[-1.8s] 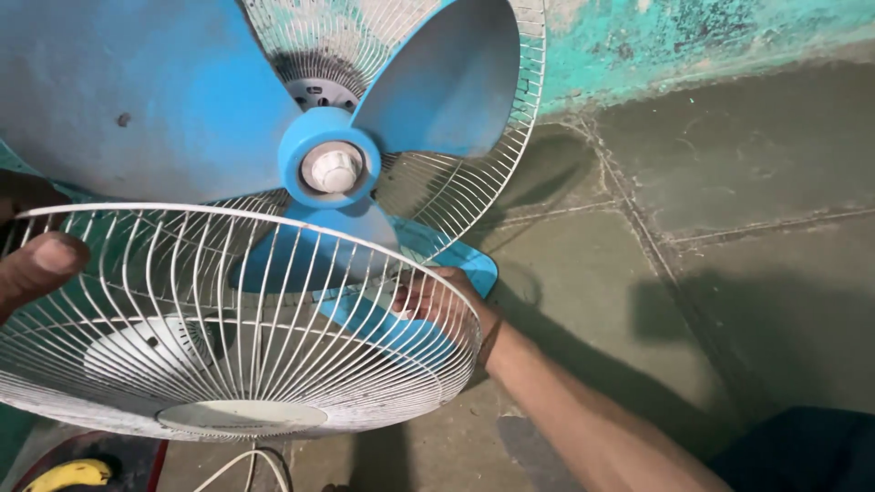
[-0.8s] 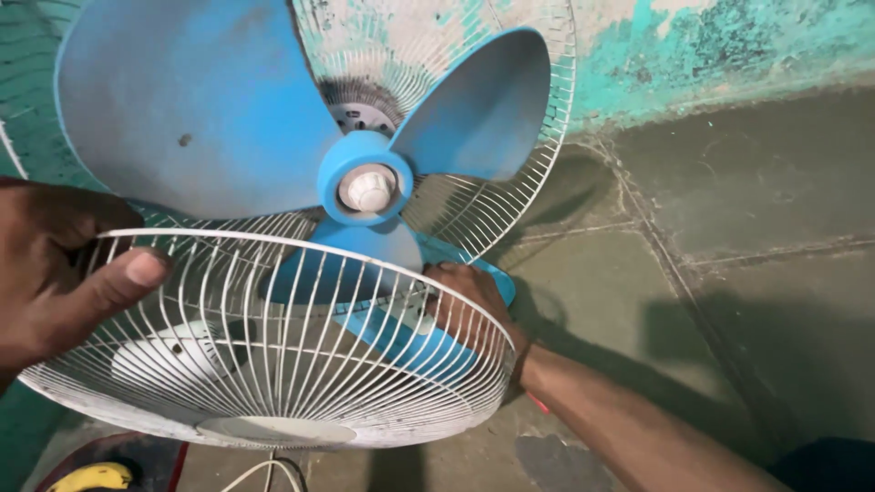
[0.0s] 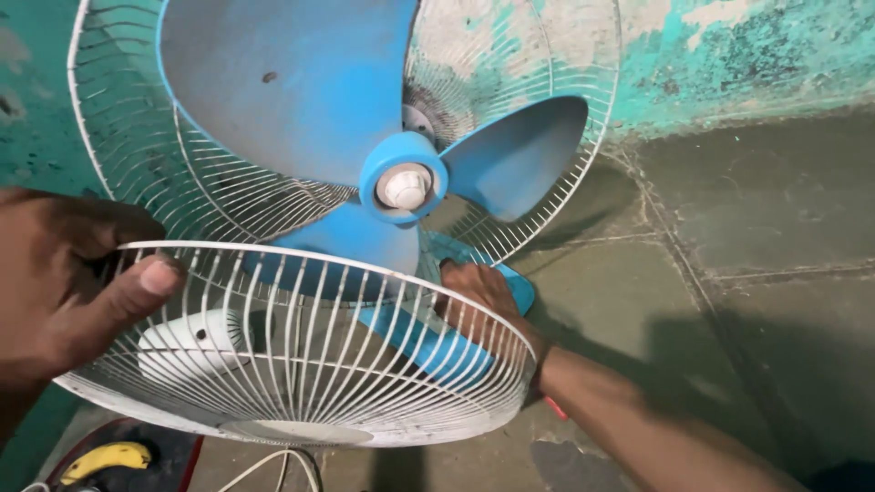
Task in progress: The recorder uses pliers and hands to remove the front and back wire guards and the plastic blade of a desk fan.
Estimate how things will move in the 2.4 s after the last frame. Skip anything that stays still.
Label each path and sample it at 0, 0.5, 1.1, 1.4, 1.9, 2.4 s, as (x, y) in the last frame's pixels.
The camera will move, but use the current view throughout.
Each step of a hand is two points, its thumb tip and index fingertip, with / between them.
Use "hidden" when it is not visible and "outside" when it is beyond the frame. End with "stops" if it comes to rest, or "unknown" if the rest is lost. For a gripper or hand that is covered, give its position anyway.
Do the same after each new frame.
white wire front fan guard: (294, 359) (309, 363) (307, 360) (362, 364) (533, 352) outside
left hand: (206, 267)/(163, 288) (199, 286)/(159, 294) (241, 262)/(180, 291) (367, 290)/(296, 273) (603, 305)/(496, 301) outside/(811, 220)
right hand: (440, 294)/(452, 291) (428, 285)/(437, 286) (601, 313)/(586, 307) (605, 332)/(593, 328) (637, 320)/(625, 310) (705, 294)/(666, 282)

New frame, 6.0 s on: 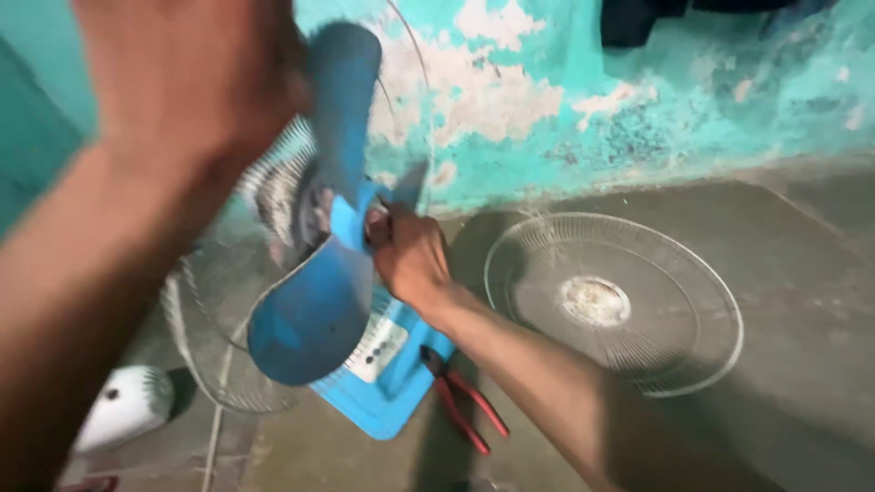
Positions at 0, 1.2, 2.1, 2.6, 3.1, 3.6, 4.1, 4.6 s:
white plastic blade nut: (376, 219) hidden hidden hidden (373, 225) (384, 227) stops
desk fan body with rear guard: hidden (324, 225) (318, 222) (313, 222) (306, 225) (320, 224) stops
right hand: (373, 222)/(380, 221) (412, 201)/(422, 225) (405, 203)/(405, 242) (396, 208)/(399, 235) (382, 222)/(389, 221) (390, 230)/(404, 241) (399, 223)/(403, 247) (405, 226)/(402, 242)

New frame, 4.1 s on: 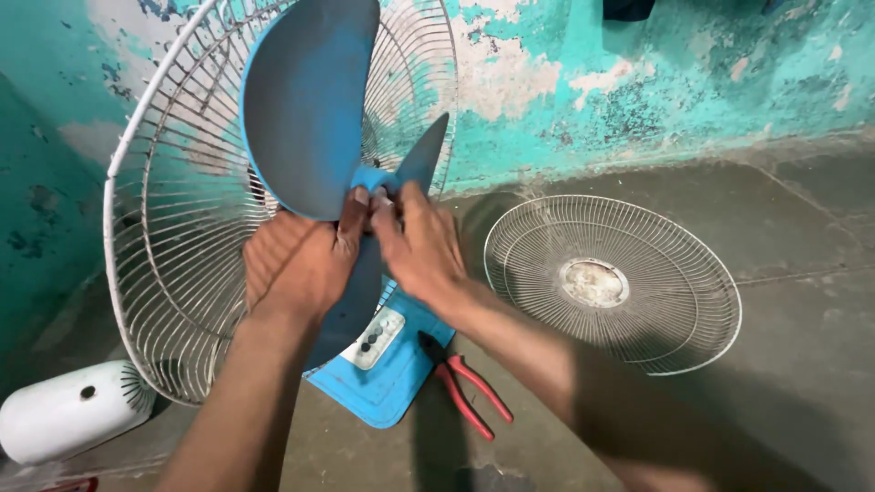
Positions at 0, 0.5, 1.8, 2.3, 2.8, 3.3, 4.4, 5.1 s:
left hand: (360, 191)/(319, 238) (358, 194)/(323, 228) (347, 197)/(329, 205) (354, 202)/(330, 208) (356, 197)/(333, 198) stops
right hand: (390, 196)/(394, 223) (397, 200)/(393, 218) (381, 199)/(378, 244) (388, 200)/(379, 248) (385, 202)/(380, 238) (390, 206)/(391, 228) (379, 206)/(384, 224) (378, 218)/(390, 231)

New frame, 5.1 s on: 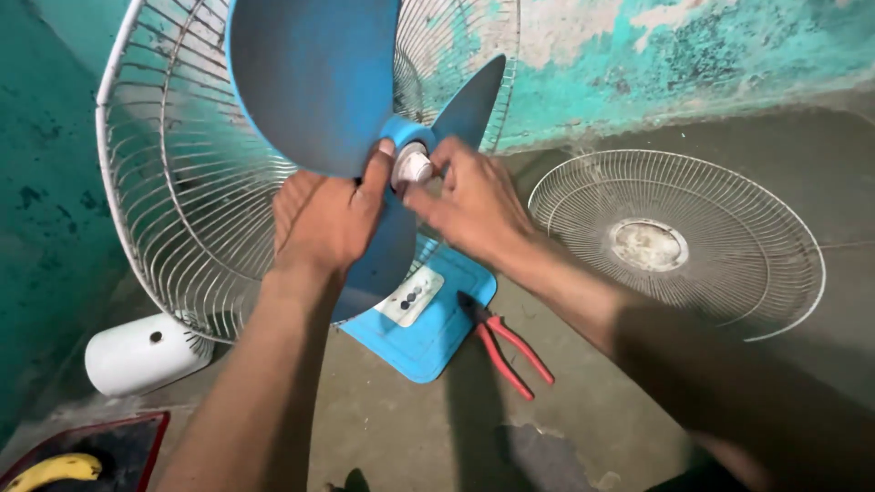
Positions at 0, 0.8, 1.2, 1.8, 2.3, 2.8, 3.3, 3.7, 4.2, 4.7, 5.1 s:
white plastic blade nut: (413, 165) (411, 164) (411, 168) (416, 167) (423, 168) (426, 169) (418, 174) (419, 181) (562, 256) (617, 286) (617, 286)
left hand: (381, 150)/(367, 155) (381, 150)/(365, 157) (380, 150)/(364, 157) (381, 153)/(365, 156) (385, 151)/(368, 154) (385, 153)/(367, 154) (384, 154)/(369, 154) (383, 156)/(367, 157) (381, 153)/(368, 156) (411, 169)/(363, 155) (404, 172)/(350, 158)
right hand: (413, 176)/(427, 190) (412, 168)/(420, 200) (411, 174)/(426, 195) (411, 170)/(429, 184) (418, 171)/(427, 201) (420, 165)/(436, 185) (430, 154)/(432, 190) (427, 160)/(424, 207) (566, 253)/(556, 267) (565, 306)/(560, 313) (550, 365)/(553, 365)

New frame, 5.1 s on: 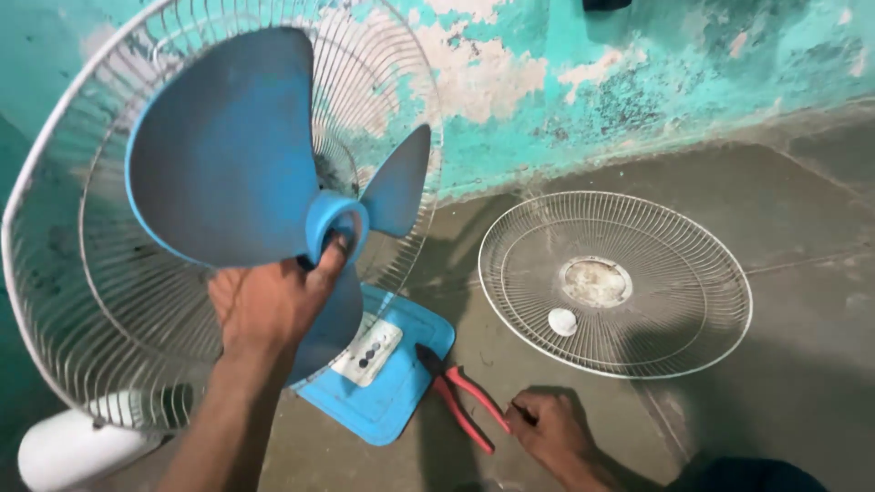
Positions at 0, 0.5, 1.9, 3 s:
blue plastic fan blade: (335, 230) (335, 230) (464, 321) (469, 287)
left hand: (344, 243)/(293, 232) (341, 252)/(312, 230) (467, 317)/(460, 303) (465, 253)/(476, 268)
right hand: (511, 409)/(514, 409) (506, 416)/(513, 420) (505, 397)/(508, 402) (447, 491)/(491, 359)

